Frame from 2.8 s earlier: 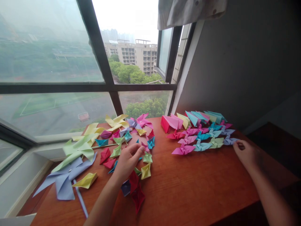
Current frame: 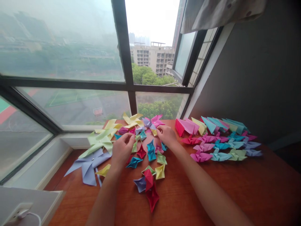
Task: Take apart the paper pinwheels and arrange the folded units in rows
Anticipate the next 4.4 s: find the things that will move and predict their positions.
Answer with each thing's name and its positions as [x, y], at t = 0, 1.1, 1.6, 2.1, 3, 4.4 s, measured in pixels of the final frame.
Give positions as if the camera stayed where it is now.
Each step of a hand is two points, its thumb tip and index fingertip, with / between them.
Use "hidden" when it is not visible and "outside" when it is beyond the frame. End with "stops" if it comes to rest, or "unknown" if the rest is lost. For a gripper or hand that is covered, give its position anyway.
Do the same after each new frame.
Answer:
lavender paper crane: [147, 123] [153, 130] [156, 138] [164, 147] [166, 144] [162, 140]
left hand: [135, 136]/[135, 138] [150, 140]/[152, 141] [154, 143]/[152, 149] [160, 150]/[160, 152] [155, 145]/[154, 151] [158, 144]/[156, 148]
right hand: [158, 130]/[156, 131] [152, 139]/[151, 137] [167, 144]/[165, 143] [165, 147]/[165, 149] [176, 139]/[178, 147] [169, 143]/[166, 146]

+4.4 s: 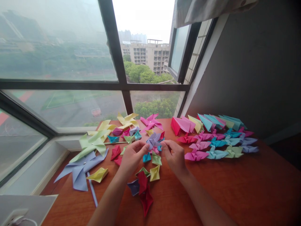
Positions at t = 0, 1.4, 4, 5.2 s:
lavender paper crane: [154, 141] [156, 143] [264, 145] [255, 142]
right hand: [163, 144]/[160, 147] [160, 145]/[161, 143] [272, 147]/[278, 150] [266, 143]/[263, 144]

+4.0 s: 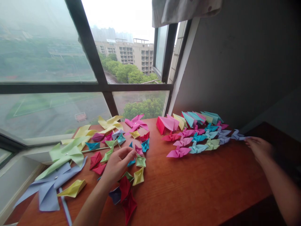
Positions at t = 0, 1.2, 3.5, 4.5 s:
lavender paper crane: [238, 136] [229, 135] [237, 139] [237, 139]
right hand: [243, 137]/[247, 139] [236, 134]/[234, 136] [156, 165]/[151, 161] [155, 165]/[150, 161]

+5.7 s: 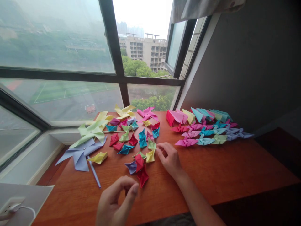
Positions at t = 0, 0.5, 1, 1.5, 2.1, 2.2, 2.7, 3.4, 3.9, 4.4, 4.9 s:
light green paper boat: [151, 145] [154, 143] [176, 153] [188, 154] [188, 155] [188, 155] [187, 155] [189, 154] [191, 155] stops
left hand: [136, 185]/[134, 189] [137, 177]/[139, 175] [138, 178]/[140, 178] [139, 179]/[140, 180] [138, 177]/[140, 177] stops
right hand: [159, 150]/[156, 148] [161, 148]/[157, 148] [185, 162]/[181, 160] [194, 162]/[191, 160] [195, 164]/[191, 162] [195, 165]/[191, 162] [192, 162]/[190, 161] [194, 161]/[192, 160] [196, 162]/[194, 160] stops

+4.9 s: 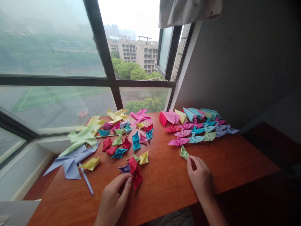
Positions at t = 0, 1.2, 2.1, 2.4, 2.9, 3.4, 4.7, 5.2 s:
red paper boat: [137, 181] [137, 181] [145, 175] [185, 156] [194, 152] stops
left hand: [132, 179]/[133, 179] [128, 178]/[130, 176] [130, 179]/[132, 178] [130, 179]/[132, 178] [130, 179]/[132, 178] [131, 179]/[132, 178] [125, 175]/[124, 166] [128, 176]/[129, 168]
right hand: [189, 159]/[188, 158] [169, 175]/[165, 173] [155, 182]/[151, 185] [193, 167]/[191, 165] [200, 157]/[198, 155] [198, 157]/[197, 154] [148, 167]/[146, 159] [146, 167]/[143, 164]

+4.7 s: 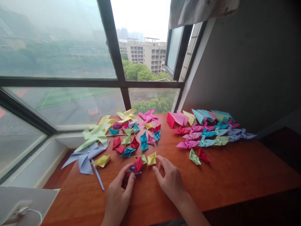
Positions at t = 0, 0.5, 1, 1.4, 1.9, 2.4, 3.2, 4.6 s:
yellow paper boat: [151, 159] [152, 157] [157, 158] [166, 160] [168, 161] [222, 157] [213, 155] [213, 154]
red paper boat: [138, 164] [142, 167] [146, 169] [148, 169] [148, 169] [147, 168] [147, 168] [170, 165]
lavender paper boat: [133, 169] [133, 165] [133, 155] stops
left hand: [134, 174]/[133, 165] [136, 175]/[137, 167] [136, 167]/[138, 159] [141, 171]/[143, 167] [142, 173]/[145, 172] [141, 171]/[141, 169] [141, 171]/[142, 169] [161, 164]/[164, 166]
right hand: [156, 167]/[154, 159] [153, 167]/[150, 165] [164, 165]/[161, 166] [173, 168]/[170, 169] [176, 171]/[172, 170] [230, 166]/[228, 163] [220, 162]/[219, 158] [180, 168]/[176, 161]

